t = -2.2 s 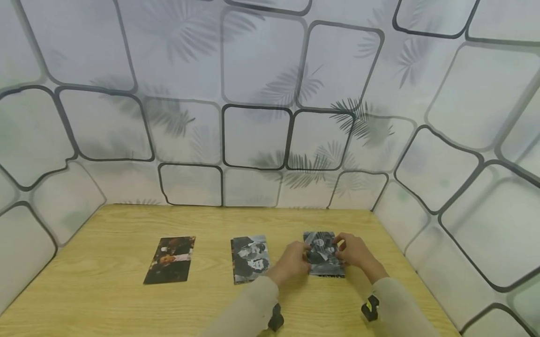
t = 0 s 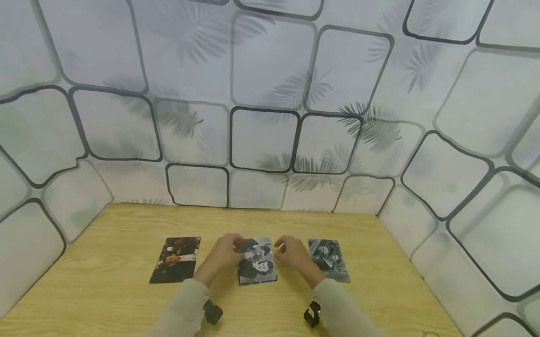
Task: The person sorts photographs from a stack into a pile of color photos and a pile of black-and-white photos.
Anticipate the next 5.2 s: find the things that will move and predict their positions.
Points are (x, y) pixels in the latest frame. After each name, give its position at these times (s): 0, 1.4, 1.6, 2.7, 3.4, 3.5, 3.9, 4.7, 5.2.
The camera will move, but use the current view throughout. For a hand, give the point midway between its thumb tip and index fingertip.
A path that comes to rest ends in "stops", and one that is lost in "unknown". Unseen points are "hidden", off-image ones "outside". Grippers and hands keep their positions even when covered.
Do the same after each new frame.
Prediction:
black-and-white portrait photo of two faces: (256, 260) (257, 261) (260, 259) (273, 256) (307, 255) (312, 255) (324, 257) (329, 258) (330, 259)
left hand: (244, 249) (239, 252) (240, 252) (258, 249) (290, 252) (295, 253) (306, 256) (315, 256) (314, 257)
right hand: (275, 250) (267, 253) (268, 254) (283, 249) (318, 247) (323, 248) (335, 250) (342, 254) (342, 255)

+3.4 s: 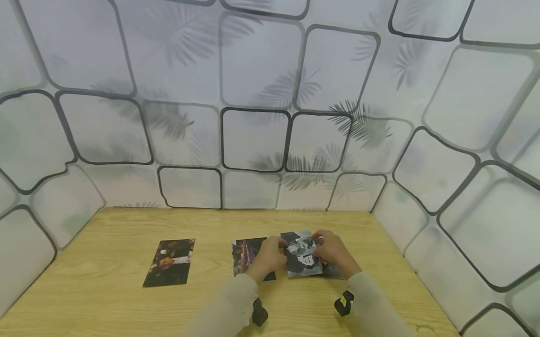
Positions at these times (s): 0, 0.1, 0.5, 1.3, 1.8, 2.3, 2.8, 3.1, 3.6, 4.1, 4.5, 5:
black-and-white portrait photo of two faces: (301, 254) (305, 253) (318, 254) (323, 256) stops
left hand: (285, 251) (289, 252) (300, 255) (309, 254) (308, 255) (308, 255) (290, 244) (272, 246) (244, 248) (239, 253) stops
right hand: (312, 246) (317, 246) (329, 248) (336, 252) (336, 252) (335, 253) (321, 244) (300, 244) (272, 250) (268, 252) stops

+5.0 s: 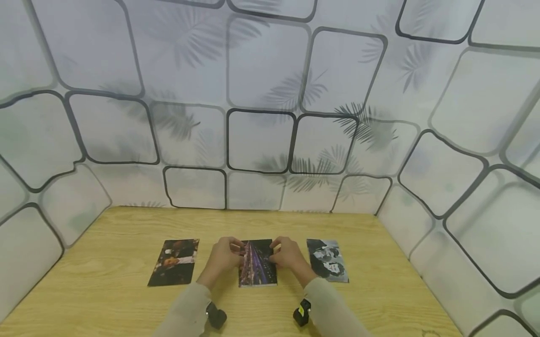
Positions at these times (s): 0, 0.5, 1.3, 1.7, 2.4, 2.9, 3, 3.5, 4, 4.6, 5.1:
color photo of purple night city lights: (257, 262) (258, 260) (258, 254) (241, 252) (192, 258) (175, 260) stops
left hand: (243, 253) (244, 252) (244, 244) (229, 244) (181, 250) (163, 253) (162, 253) (165, 250) (211, 251) (238, 253) (241, 253)
right hand: (271, 254) (273, 249) (273, 244) (256, 245) (209, 256) (193, 258) (192, 259) (204, 256) (234, 250) (266, 249) (273, 251)

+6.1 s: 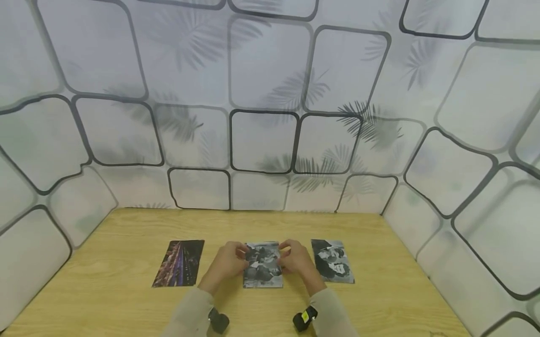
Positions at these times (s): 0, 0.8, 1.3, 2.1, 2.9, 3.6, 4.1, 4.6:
black-and-white group photo: (262, 264) (267, 256) (288, 252) (326, 250) (332, 258) (333, 261) stops
left hand: (248, 258) (251, 253) (272, 251) (310, 246) (316, 255) (317, 258) (311, 253) (264, 250)
right hand: (277, 255) (280, 244) (300, 239) (340, 242) (348, 252) (347, 255) (338, 243) (310, 239)

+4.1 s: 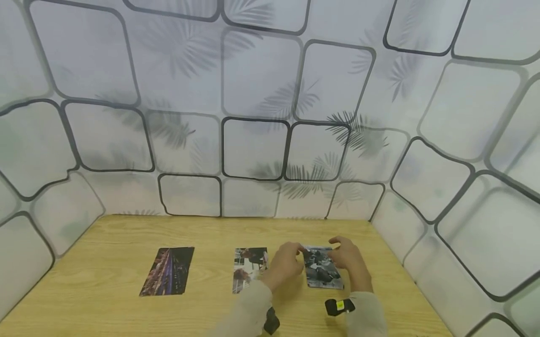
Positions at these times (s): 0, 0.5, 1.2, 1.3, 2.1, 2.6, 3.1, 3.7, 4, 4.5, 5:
color photo with white, yellow and dark red areas: (251, 269) (251, 269) (251, 269) (251, 269) (248, 271) (246, 271) (242, 269) (223, 257) (212, 252) (193, 247) (173, 253)
left hand: (301, 259) (255, 256) (231, 259) (231, 260) (236, 269) (234, 269) (230, 266) (215, 258) (205, 253) (188, 250) (166, 253)
right hand: (328, 248) (300, 245) (280, 252) (277, 254) (264, 260) (265, 263) (261, 260) (246, 257) (237, 254) (221, 251) (202, 255)

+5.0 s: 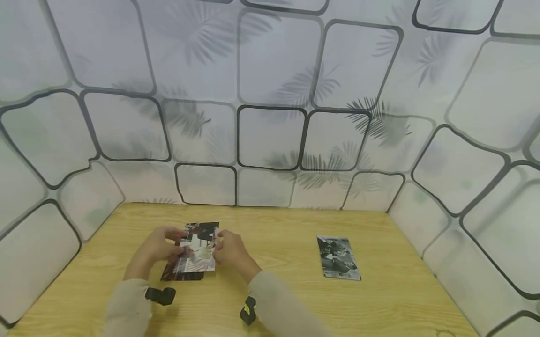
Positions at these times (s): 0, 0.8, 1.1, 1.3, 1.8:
color photo with white, yellow and dark red areas: (197, 247) (186, 255) stops
left hand: (184, 242) (175, 251) stops
right hand: (219, 244) (205, 257) (205, 259) (205, 260) (205, 255)

